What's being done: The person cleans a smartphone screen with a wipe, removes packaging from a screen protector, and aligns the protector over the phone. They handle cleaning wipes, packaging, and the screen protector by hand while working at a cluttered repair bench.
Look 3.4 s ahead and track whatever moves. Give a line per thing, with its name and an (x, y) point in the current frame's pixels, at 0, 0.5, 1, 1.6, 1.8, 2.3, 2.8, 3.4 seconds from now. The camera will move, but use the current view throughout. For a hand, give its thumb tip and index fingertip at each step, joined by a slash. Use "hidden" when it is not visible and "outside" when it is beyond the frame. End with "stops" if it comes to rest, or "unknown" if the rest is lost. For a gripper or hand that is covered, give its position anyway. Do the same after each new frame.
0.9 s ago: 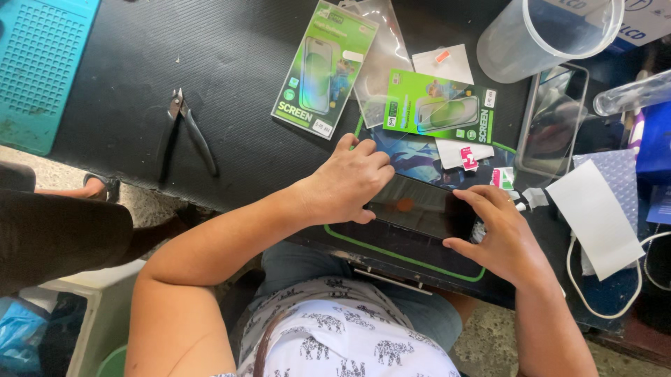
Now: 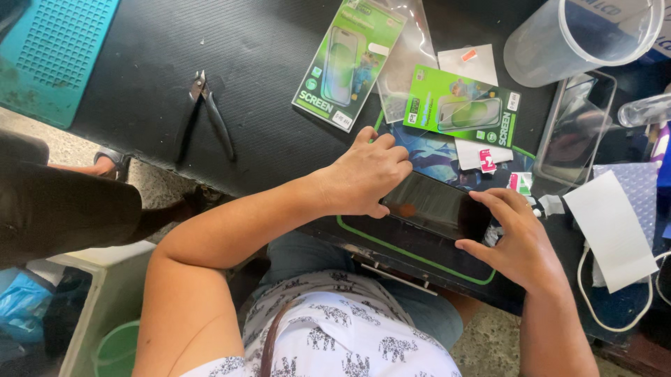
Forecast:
left hand: (378, 214)/(397, 174) (378, 209)/(398, 173) (376, 207)/(399, 166) (372, 205)/(394, 169) (372, 206)/(392, 171) (373, 207)/(392, 171) (375, 208)/(398, 169) (377, 213)/(407, 162)
right hand: (460, 245)/(473, 193) (459, 244)/(473, 192) (462, 243)/(490, 190) (457, 242)/(487, 193) (455, 242)/(486, 192) (454, 242)/(484, 197) (481, 247)/(519, 211) (465, 247)/(494, 201)

